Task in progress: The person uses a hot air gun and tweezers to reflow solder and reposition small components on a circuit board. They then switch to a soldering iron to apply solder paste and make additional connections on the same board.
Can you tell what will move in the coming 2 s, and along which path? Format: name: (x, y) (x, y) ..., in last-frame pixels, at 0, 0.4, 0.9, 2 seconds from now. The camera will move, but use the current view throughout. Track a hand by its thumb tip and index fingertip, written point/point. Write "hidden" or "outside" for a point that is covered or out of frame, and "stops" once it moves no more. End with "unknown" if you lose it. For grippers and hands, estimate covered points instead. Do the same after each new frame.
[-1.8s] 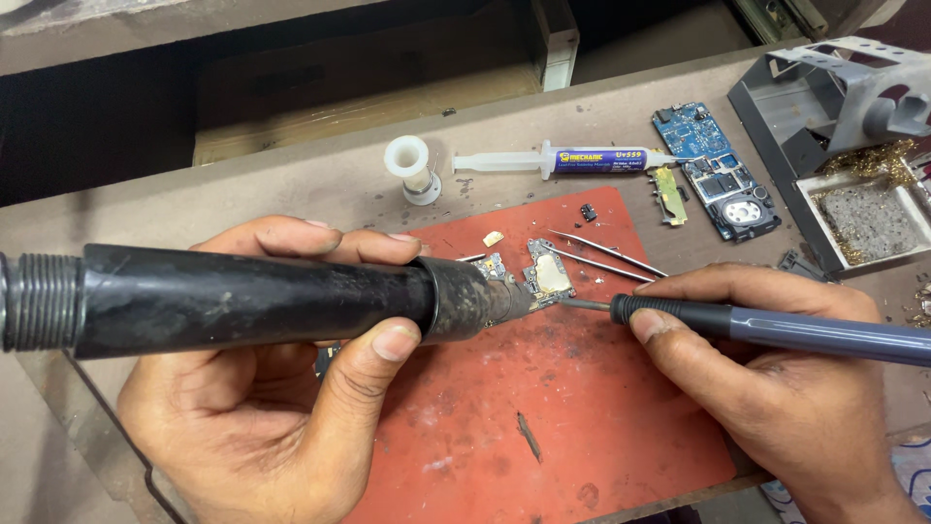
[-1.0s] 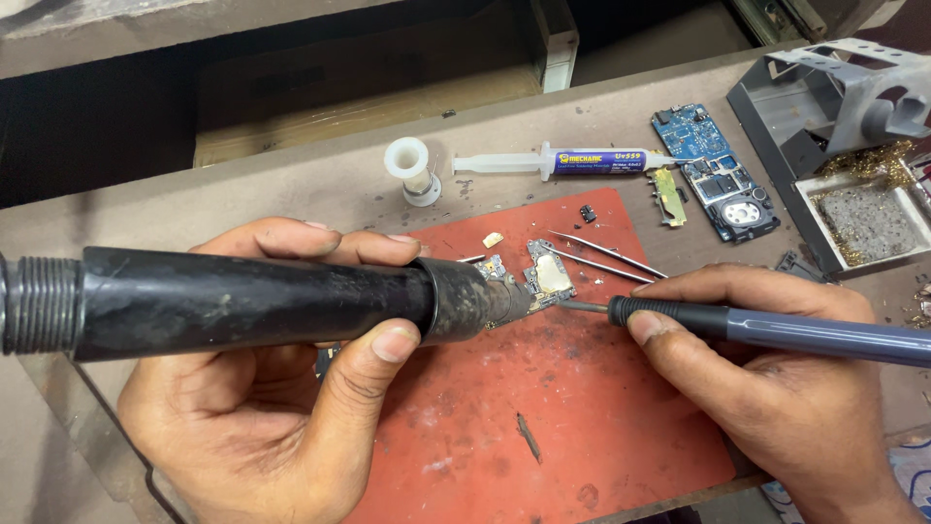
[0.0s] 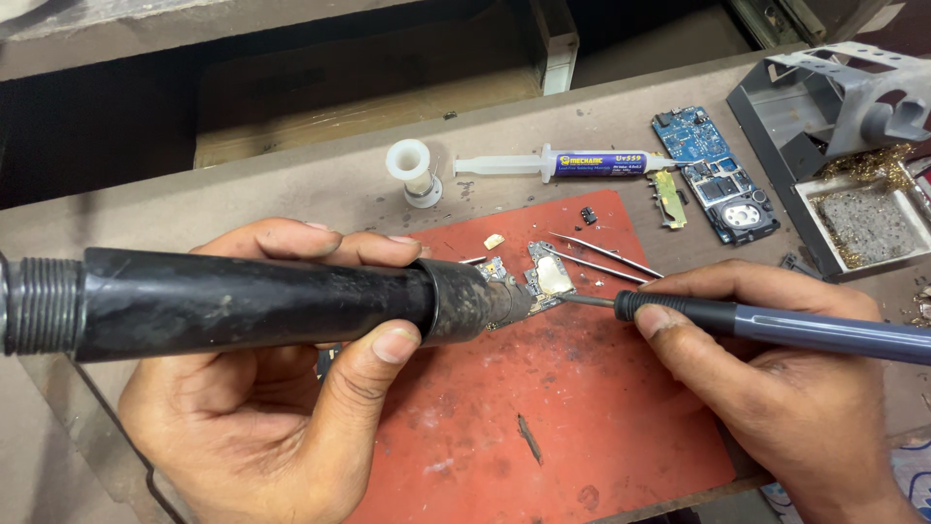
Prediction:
right hand: (652, 316)/(647, 294) (655, 323)/(647, 298) (644, 334)/(641, 300) (645, 326)/(644, 303)

